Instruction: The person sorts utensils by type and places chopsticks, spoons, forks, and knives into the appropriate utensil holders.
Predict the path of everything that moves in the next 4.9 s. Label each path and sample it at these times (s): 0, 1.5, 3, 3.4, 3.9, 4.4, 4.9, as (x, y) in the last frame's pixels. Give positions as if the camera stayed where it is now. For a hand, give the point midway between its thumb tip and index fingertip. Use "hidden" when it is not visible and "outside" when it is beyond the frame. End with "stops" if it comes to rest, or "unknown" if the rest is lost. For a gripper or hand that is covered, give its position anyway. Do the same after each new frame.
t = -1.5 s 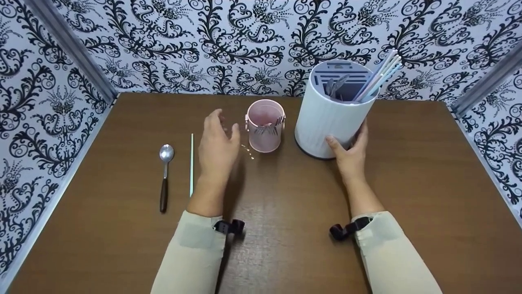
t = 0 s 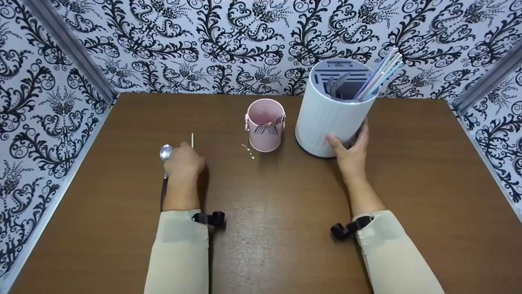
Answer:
pale green chopstick: (193, 144) (197, 147) (219, 137) (228, 131) (237, 129) (249, 125) (267, 103)
left hand: (195, 156) (200, 163) (219, 135) (227, 131) (237, 131) (249, 129) (268, 108)

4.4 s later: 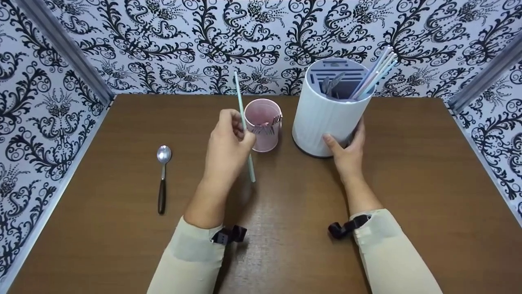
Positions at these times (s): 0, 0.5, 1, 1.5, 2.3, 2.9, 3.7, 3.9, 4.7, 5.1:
pale green chopstick: (245, 126) (261, 103) (298, 70) (340, 45) (381, 65) (385, 60) (378, 64) (377, 64) hidden hidden
left hand: (245, 129) (263, 108) (301, 77) (343, 60) (371, 78) (374, 74) (367, 77) (367, 78) (363, 88) (358, 99)

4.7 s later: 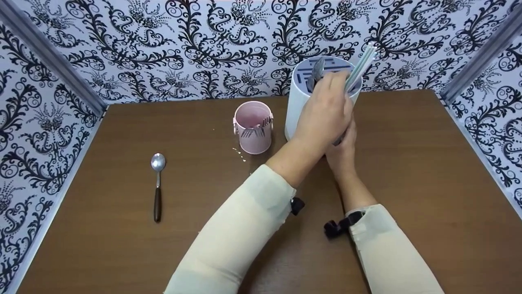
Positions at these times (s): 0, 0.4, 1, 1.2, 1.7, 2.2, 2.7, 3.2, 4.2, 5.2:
metal spoon with dark handle: (158, 186) (158, 186) (158, 186) (158, 186) (158, 186) (158, 186) (158, 186) (158, 186) hidden (156, 169)
left hand: (349, 85) (344, 97) (321, 128) (313, 134) (298, 141) (281, 135) (248, 123) (225, 120) (174, 136) (160, 181)

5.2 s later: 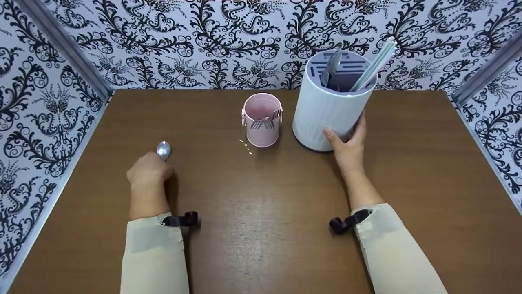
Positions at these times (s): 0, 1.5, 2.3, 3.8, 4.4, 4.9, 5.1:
metal spoon with dark handle: (163, 157) (170, 156) (176, 142) (203, 128) (221, 122) (240, 113) (249, 106)
left hand: (165, 169) (172, 169) (177, 156) (205, 133) (224, 126) (244, 120) (254, 113)

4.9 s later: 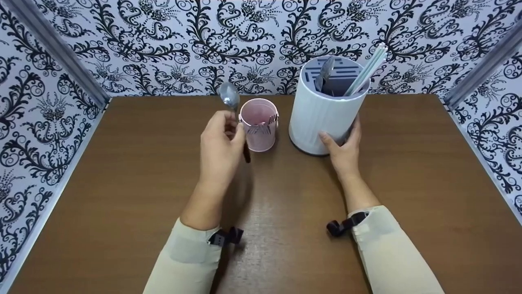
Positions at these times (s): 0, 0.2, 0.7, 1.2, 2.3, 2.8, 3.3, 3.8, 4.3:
metal spoon with dark handle: (237, 118) (245, 111) (275, 92) (306, 67) (319, 75) (326, 66) (324, 76) (327, 79) (326, 82)
left hand: (241, 125) (250, 118) (281, 98) (311, 75) (326, 78) (332, 78) (332, 81) (326, 82) (325, 92)

